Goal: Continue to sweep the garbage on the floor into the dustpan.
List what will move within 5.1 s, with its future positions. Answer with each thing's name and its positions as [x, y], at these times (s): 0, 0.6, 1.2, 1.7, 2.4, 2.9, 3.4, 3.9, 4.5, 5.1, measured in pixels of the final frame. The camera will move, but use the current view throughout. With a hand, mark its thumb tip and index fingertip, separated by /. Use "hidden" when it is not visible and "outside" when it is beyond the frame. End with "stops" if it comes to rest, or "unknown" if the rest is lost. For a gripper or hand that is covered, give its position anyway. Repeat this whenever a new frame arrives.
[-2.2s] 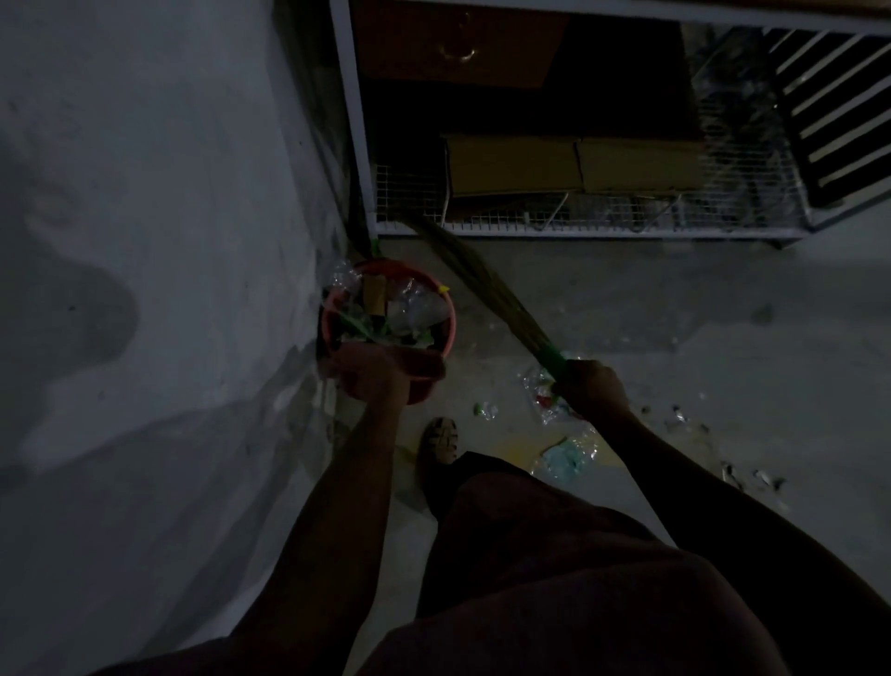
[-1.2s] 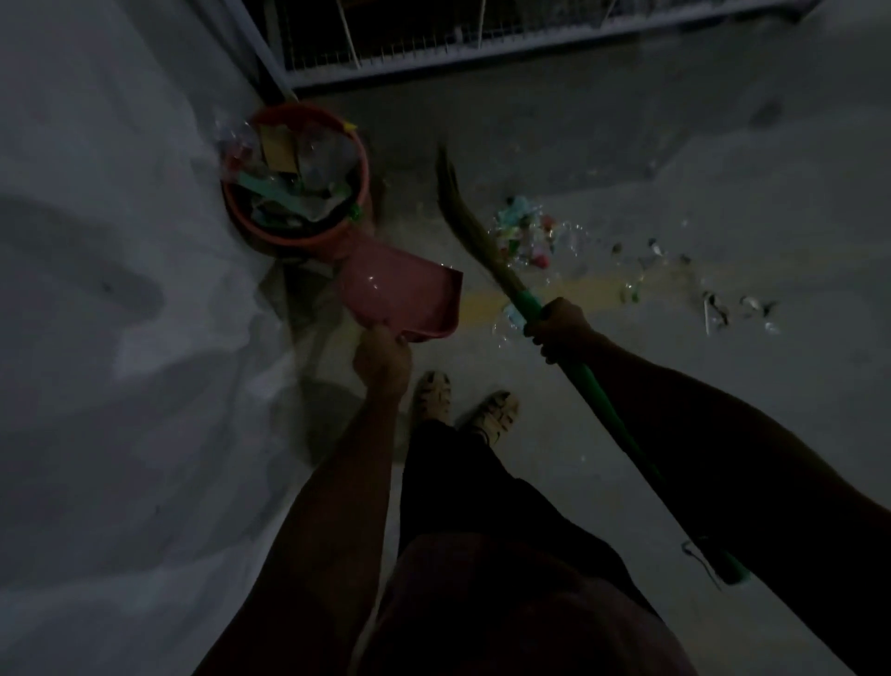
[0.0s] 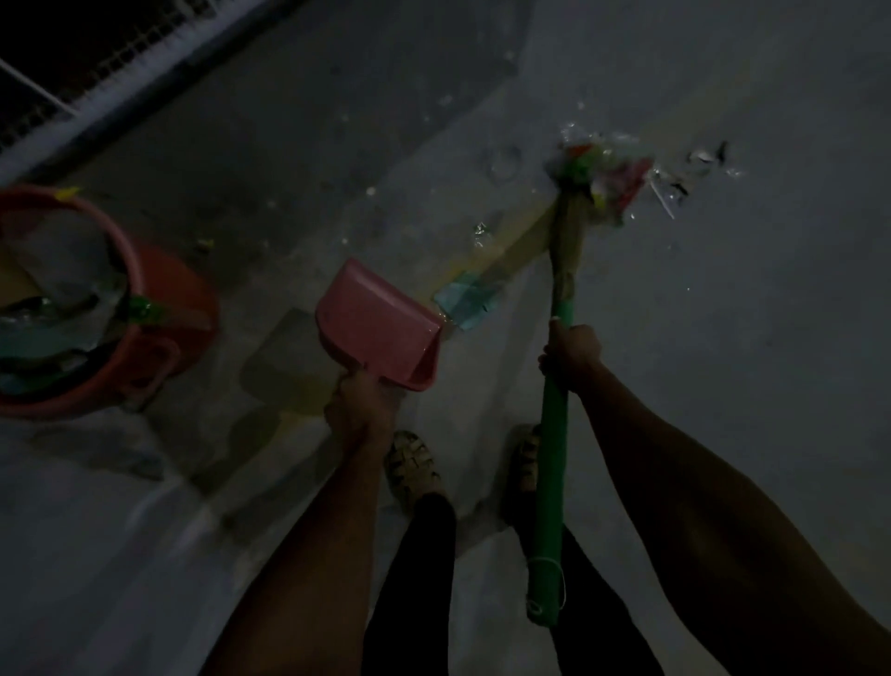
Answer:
pink plastic dustpan: [380, 325] [456, 361] [571, 337] [572, 260] [671, 151] [714, 227] [645, 289] [638, 273] [652, 270] [658, 256]
straw broom with green handle: [562, 307] [580, 376] [730, 312] [702, 276] [791, 169] [836, 200] [762, 233] [752, 224] [776, 242] [770, 242]
heap of colorful plastic wrappers: [606, 178] [673, 168] stops
light blue plastic packet: [465, 300] [486, 293] [640, 231] [636, 218] stops
left hand: [386, 380]/[368, 380] [481, 409]/[459, 414] [594, 390]/[571, 392] [581, 320]/[563, 317] [662, 209]/[643, 213] [710, 270]/[690, 274] [636, 328]/[619, 329] [616, 303]/[604, 302] [632, 292]/[614, 289] [638, 267]/[628, 252]
right hand: [553, 319]/[550, 343] [590, 395]/[599, 406] [726, 327]/[726, 350] [703, 288]/[705, 310] [775, 196]/[803, 195] [832, 223]/[839, 226] [756, 252]/[765, 250] [744, 243]/[757, 237] [763, 258]/[775, 253] [756, 254]/[765, 254]

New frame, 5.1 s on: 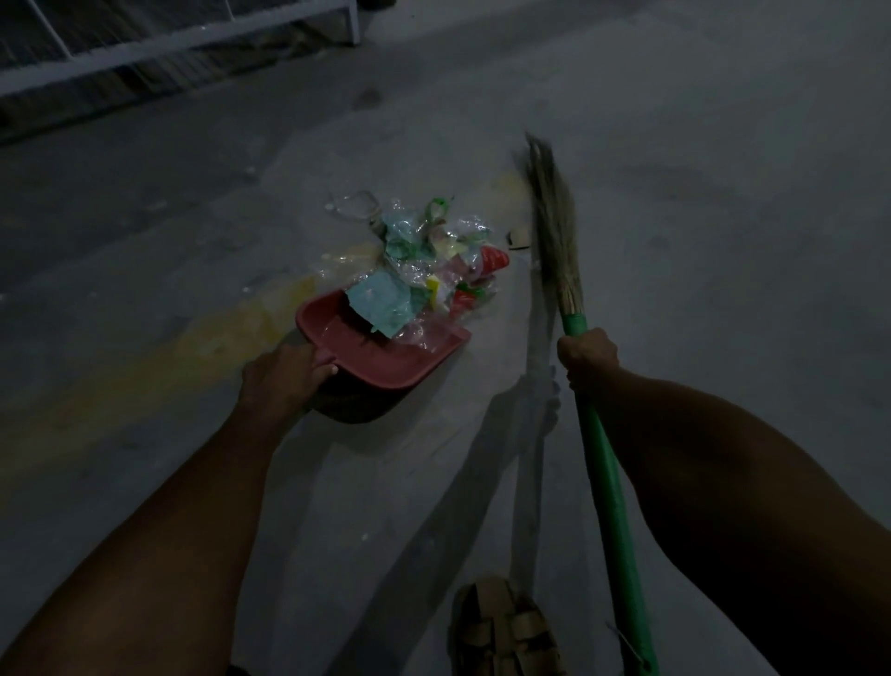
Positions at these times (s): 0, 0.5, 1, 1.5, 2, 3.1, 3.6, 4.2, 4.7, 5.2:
pink plastic dustpan: [379, 344] [395, 315] [368, 333] [293, 329] [214, 378] [155, 391] [161, 349] [254, 313] [271, 371] [260, 365]
straw broom with green handle: [575, 323] [535, 325] [502, 373] [471, 334] [393, 302] [367, 372] [355, 345] [425, 301] [471, 339] [426, 370]
heap of colorful plastic wrappers: [443, 259] [441, 257] [370, 290] [305, 293] [241, 328] [168, 364] [160, 317] [267, 283] [279, 347] [274, 330]
light blue plastic packet: [384, 301] [383, 290] [325, 293] [232, 300] [151, 331] [44, 370] [32, 327] [154, 275] [184, 340] [183, 327]
thin white stick: hidden hidden hidden [396, 294] [396, 294] [396, 294] [396, 294] [396, 294] [396, 294] [363, 317]
left hand: [335, 363]/[323, 341] [350, 334]/[336, 308] [331, 347]/[324, 340] [240, 360]/[230, 350] [142, 413]/[128, 392] [87, 424]/[66, 414] [80, 397]/[77, 407] [179, 359]/[165, 352] [186, 404]/[179, 378] [196, 390]/[190, 371]
right hand: [561, 342]/[581, 345] [519, 345]/[536, 345] [513, 404]/[514, 386] [484, 361]/[483, 360] [394, 324]/[409, 325] [374, 378]/[386, 386] [367, 355]/[370, 364] [434, 319]/[444, 320] [470, 367]/[478, 366] [441, 385]/[444, 387]

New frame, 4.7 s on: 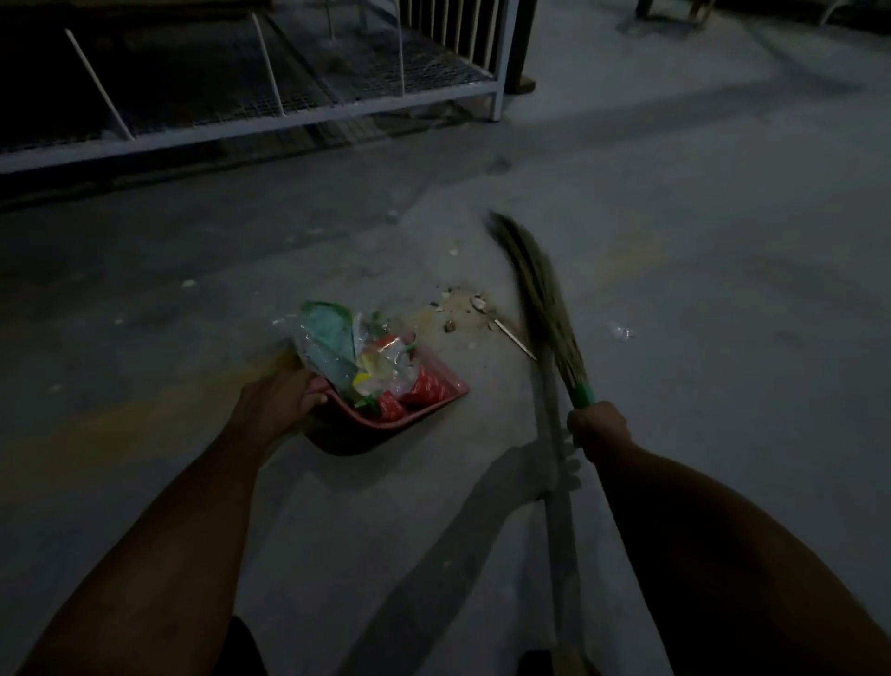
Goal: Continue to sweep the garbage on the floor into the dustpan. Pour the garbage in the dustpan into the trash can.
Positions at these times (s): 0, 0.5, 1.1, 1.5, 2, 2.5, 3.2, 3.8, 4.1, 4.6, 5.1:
pink plastic dustpan: [394, 385] [386, 378] [387, 370] [471, 378] [516, 394] [445, 366] [426, 345] [357, 301] [244, 248] hidden hidden
straw broom with green handle: [581, 396] [531, 416] [534, 377] [623, 391] [680, 440] [604, 423] [556, 415] [490, 347] [422, 287] outside hidden
heap of colorful plastic wrappers: [391, 367] [390, 350] [382, 354] [474, 360] [519, 375] [439, 348] [404, 331] [327, 288] [192, 236] hidden hidden
light blue plastic packet: [327, 343] [329, 332] [317, 329] [416, 324] [470, 335] [384, 322] [351, 310] [260, 283] [97, 257] hidden hidden
thin white stick: [514, 339] [477, 354] [444, 348] [529, 367] [577, 391] [496, 351] [482, 326] [409, 260] [303, 188] hidden hidden
left hand: [324, 397]/[322, 374] [334, 387]/[330, 370] [320, 386]/[315, 366] [411, 383]/[408, 365] [457, 386]/[451, 369] [385, 375]/[374, 362] [379, 364]/[366, 362] [307, 335]/[286, 341] [192, 309]/[169, 326] unknown
right hand: [576, 423]/[583, 424] [544, 434]/[546, 437] [544, 394]/[548, 400] [625, 414]/[634, 425] [668, 469]/[680, 476] [608, 450]/[615, 455] [566, 429]/[566, 436] [504, 360]/[507, 365] [445, 301]/[449, 308] unknown

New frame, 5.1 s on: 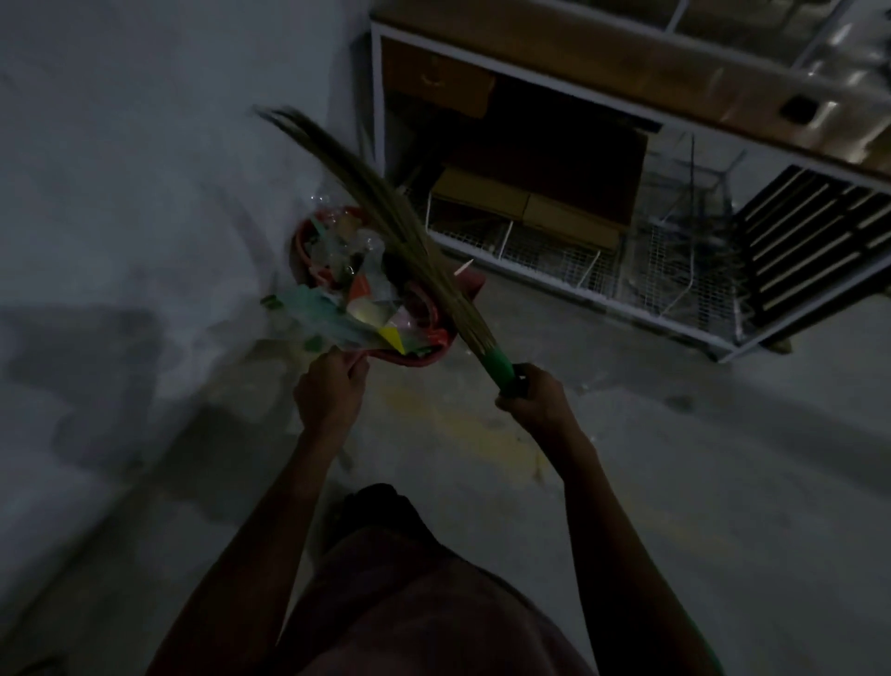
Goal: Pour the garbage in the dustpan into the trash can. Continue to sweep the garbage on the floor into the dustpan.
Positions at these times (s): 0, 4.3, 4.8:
heap of colorful plastic wrappers: [383, 307] [326, 196] [326, 196]

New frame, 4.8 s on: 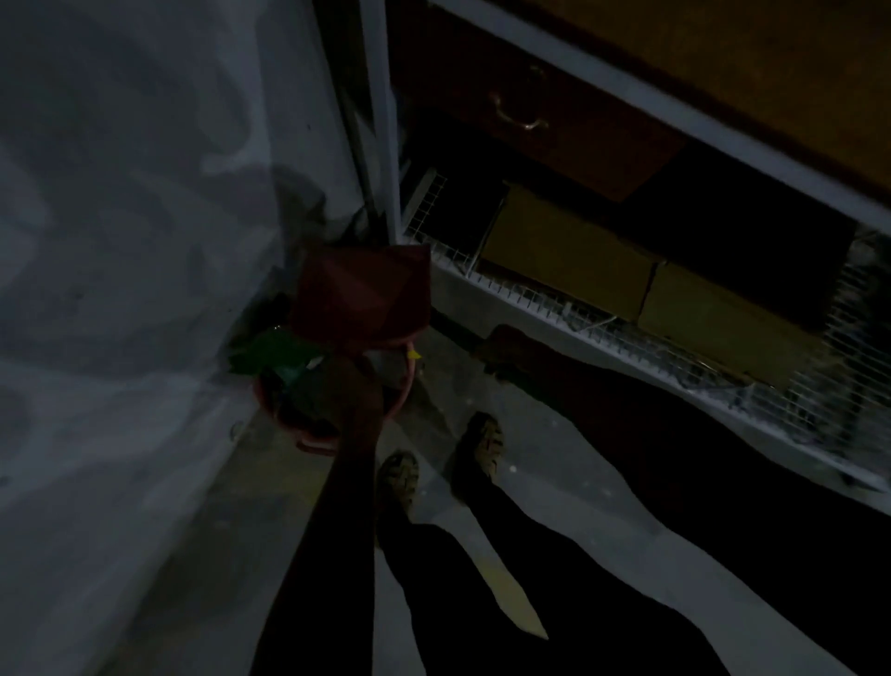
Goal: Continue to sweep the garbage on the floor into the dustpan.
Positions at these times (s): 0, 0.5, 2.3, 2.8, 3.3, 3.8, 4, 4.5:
pink plastic dustpan: hidden [333, 328] hidden hidden [447, 531] [556, 626] [588, 658] outside
straw broom with green handle: hidden [453, 365] hidden hidden outside outside outside outside
green and clear plastic wrapper: [394, 287] [394, 287] [394, 287] [394, 287] outside outside outside outside

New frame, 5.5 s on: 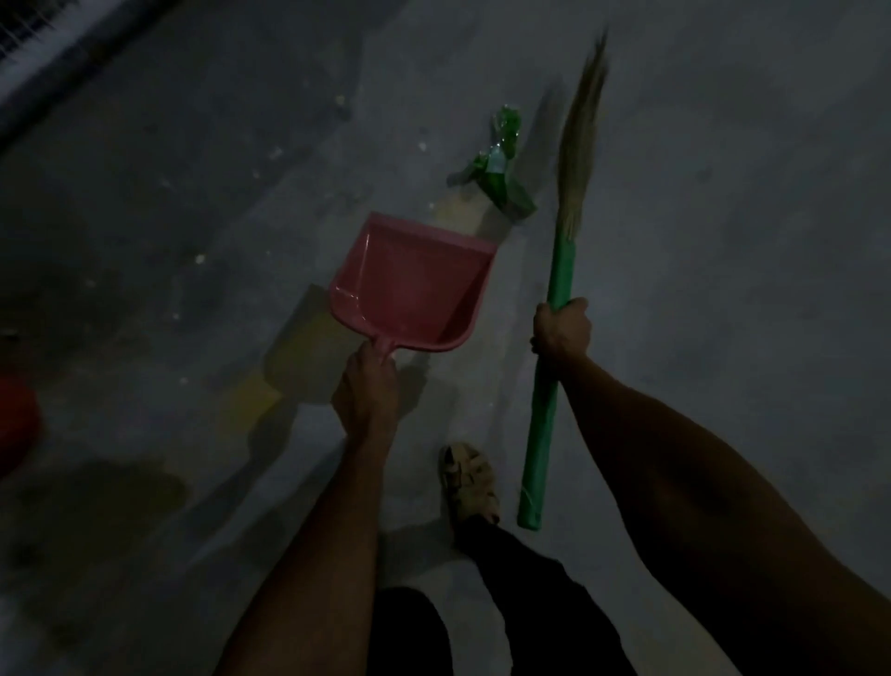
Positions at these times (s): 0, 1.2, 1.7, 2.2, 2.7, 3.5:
pink plastic dustpan: [414, 282] [367, 321] [345, 374] [345, 354] [342, 336] [345, 341]
straw broom with green handle: [564, 258] [506, 329] [480, 376] [480, 331] [461, 349] [455, 361]
green and clear plastic wrapper: [501, 164] [443, 257] [392, 308] [400, 297] [386, 299] [324, 316]
left hand: [388, 359]/[378, 346] [341, 367]/[341, 355] [317, 407]/[315, 393] [299, 387]/[292, 374] [294, 368]/[289, 356] [303, 375]/[291, 367]
right hand: [545, 307]/[561, 310] [502, 353]/[513, 347] [473, 392]/[488, 398] [476, 349]/[487, 345] [459, 365]/[469, 360] [461, 377]/[468, 371]

